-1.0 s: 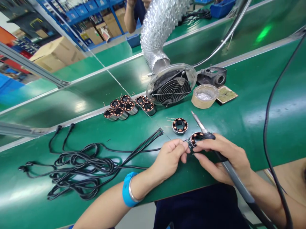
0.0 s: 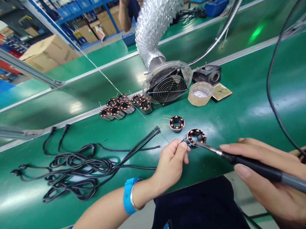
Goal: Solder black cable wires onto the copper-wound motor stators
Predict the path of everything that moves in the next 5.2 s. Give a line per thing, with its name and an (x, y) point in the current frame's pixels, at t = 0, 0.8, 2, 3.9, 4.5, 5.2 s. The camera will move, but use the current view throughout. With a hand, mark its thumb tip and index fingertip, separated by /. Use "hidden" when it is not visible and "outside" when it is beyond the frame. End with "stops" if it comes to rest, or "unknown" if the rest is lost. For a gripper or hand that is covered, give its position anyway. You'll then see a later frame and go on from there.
soldering iron: (261, 169) (254, 184) (258, 185) (262, 169) (224, 143) (217, 148)
thin solder wire: (117, 90) (122, 91) (123, 93) (118, 87) (114, 83) (119, 85)
left hand: (185, 141)/(189, 152) (188, 141)/(189, 153) (188, 143)/(189, 153) (187, 142)/(187, 155) (190, 141)/(188, 145) (191, 141)/(189, 147)
right hand: (238, 158)/(226, 152) (230, 169)/(218, 161) (235, 170)/(223, 163) (237, 161)/(230, 150) (198, 137)/(198, 130) (196, 143)/(198, 139)

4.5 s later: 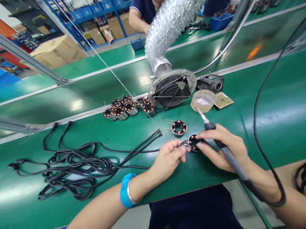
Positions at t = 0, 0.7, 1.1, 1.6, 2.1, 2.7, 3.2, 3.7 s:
soldering iron: (225, 150) (218, 155) (217, 154) (218, 154) (216, 150) (210, 148) (204, 149) (219, 141)
copper-wound motor stator: (195, 143) (195, 142) (194, 142) (195, 141) (194, 140) hidden hidden (204, 178)
black power cable: (128, 167) (129, 166) (128, 166) (129, 165) (128, 165) (128, 166) (128, 165) (137, 204)
thin solder wire: (122, 85) (127, 87) (127, 86) (129, 89) (128, 91) (130, 75) (127, 86) (126, 81)
left hand: (191, 145)/(189, 150) (193, 146)/(190, 153) (191, 147)/(185, 146) (199, 145)/(190, 151) (185, 141)/(183, 145) (186, 142)/(186, 147) (182, 148)/(188, 146) (172, 136)/(175, 127)
right hand: (200, 142)/(200, 136) (197, 148)/(199, 144) (197, 146)/(199, 142) (198, 149)/(199, 143) (194, 146)/(195, 140) (192, 143)/(186, 137) (192, 143)/(187, 138) (196, 145)/(200, 132)

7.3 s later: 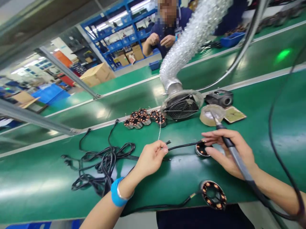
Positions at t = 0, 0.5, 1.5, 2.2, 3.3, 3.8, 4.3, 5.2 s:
soldering iron: (231, 148) (220, 156) (214, 149) (207, 149) (208, 151) (235, 147) (229, 148) (233, 149)
copper-wound motor stator: (203, 149) (210, 152) (202, 147) stops
black power cable: (117, 156) (118, 156) (130, 153) (128, 152) (129, 152) (131, 151) stops
thin solder wire: (160, 124) (156, 98) (146, 102) (148, 96) (146, 101) (149, 98) (151, 100) (151, 101)
left hand: (168, 149)/(166, 153) (193, 148)/(190, 154) (191, 140)/(189, 145) (191, 149)/(187, 155) (191, 148)/(189, 153) (189, 141)/(186, 146) stops
right hand: (208, 150)/(212, 134) (196, 151)/(199, 145) (194, 147)/(197, 138) (192, 146)/(189, 140) (196, 147)/(188, 142) (215, 141)/(209, 126) (210, 141)/(204, 131) (216, 148)/(207, 131)

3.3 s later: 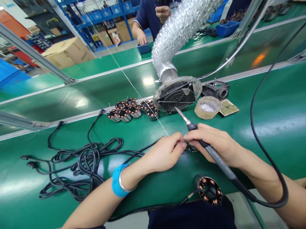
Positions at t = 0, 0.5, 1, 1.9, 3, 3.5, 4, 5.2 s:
soldering iron: (207, 147) (238, 143) (230, 143) (237, 146) (241, 159) (242, 161) (241, 161) (224, 145)
copper-wound motor stator: (193, 146) (193, 146) (193, 146) (193, 146) (193, 146) (193, 146) (193, 146) (200, 142)
black power cable: (112, 153) (116, 151) (117, 150) (118, 150) stops
thin solder wire: (134, 87) (139, 84) (142, 87) (141, 88) (144, 91) (145, 91) stops
left hand: (187, 144)/(183, 148) (185, 136)/(180, 141) (185, 134)/(182, 139) (185, 135)/(181, 142) (185, 137)/(182, 144) (185, 136)/(182, 144) (185, 136)/(182, 144) (187, 138)/(182, 146)
right hand: (193, 143)/(186, 137) (214, 136)/(211, 120) (207, 136)/(203, 125) (215, 143)/(209, 126) (218, 152)/(212, 145) (220, 155)/(215, 148) (217, 155)/(212, 148) (203, 139)/(199, 129)

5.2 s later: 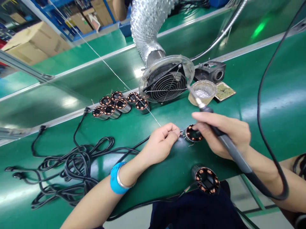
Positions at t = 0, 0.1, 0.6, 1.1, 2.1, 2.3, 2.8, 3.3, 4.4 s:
soldering iron: (221, 135) (212, 138) (208, 141) (209, 134) (248, 138) (248, 145) (253, 151) (254, 149) (217, 146)
thin solder wire: (122, 81) (122, 81) (116, 86) (116, 86) (116, 86) (116, 86) (116, 86) (116, 86) (125, 70)
left hand: (180, 130)/(176, 138) (182, 131)/(177, 139) (185, 132)/(177, 140) (183, 131)/(174, 138) (180, 131)/(175, 140) (181, 131)/(175, 140) (181, 131)/(174, 141) (181, 132)/(174, 140) (185, 136)/(179, 144)
right hand: (197, 129)/(192, 119) (189, 132)/(184, 125) (188, 135)/(183, 130) (189, 131)/(188, 124) (221, 137)/(212, 133) (220, 143)/(210, 139) (222, 154)/(210, 142) (226, 145)/(216, 137) (195, 140)/(190, 137)

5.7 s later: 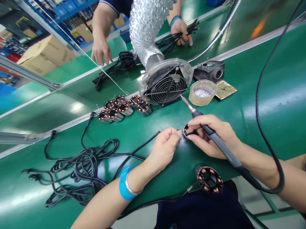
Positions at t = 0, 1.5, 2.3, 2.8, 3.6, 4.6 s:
soldering iron: (212, 134) (249, 161) (240, 131) (207, 139) (207, 136) (201, 135)
left hand: (184, 130)/(176, 140) (182, 131)/(172, 139) (183, 131)/(172, 140) (183, 130)/(175, 137) (183, 135)/(177, 136) (182, 132)/(182, 135)
right hand: (190, 136)/(190, 123) (221, 151)/(207, 145) (214, 120)/(210, 108) (188, 137)/(185, 131) (191, 133)/(189, 129) (186, 134)/(183, 127)

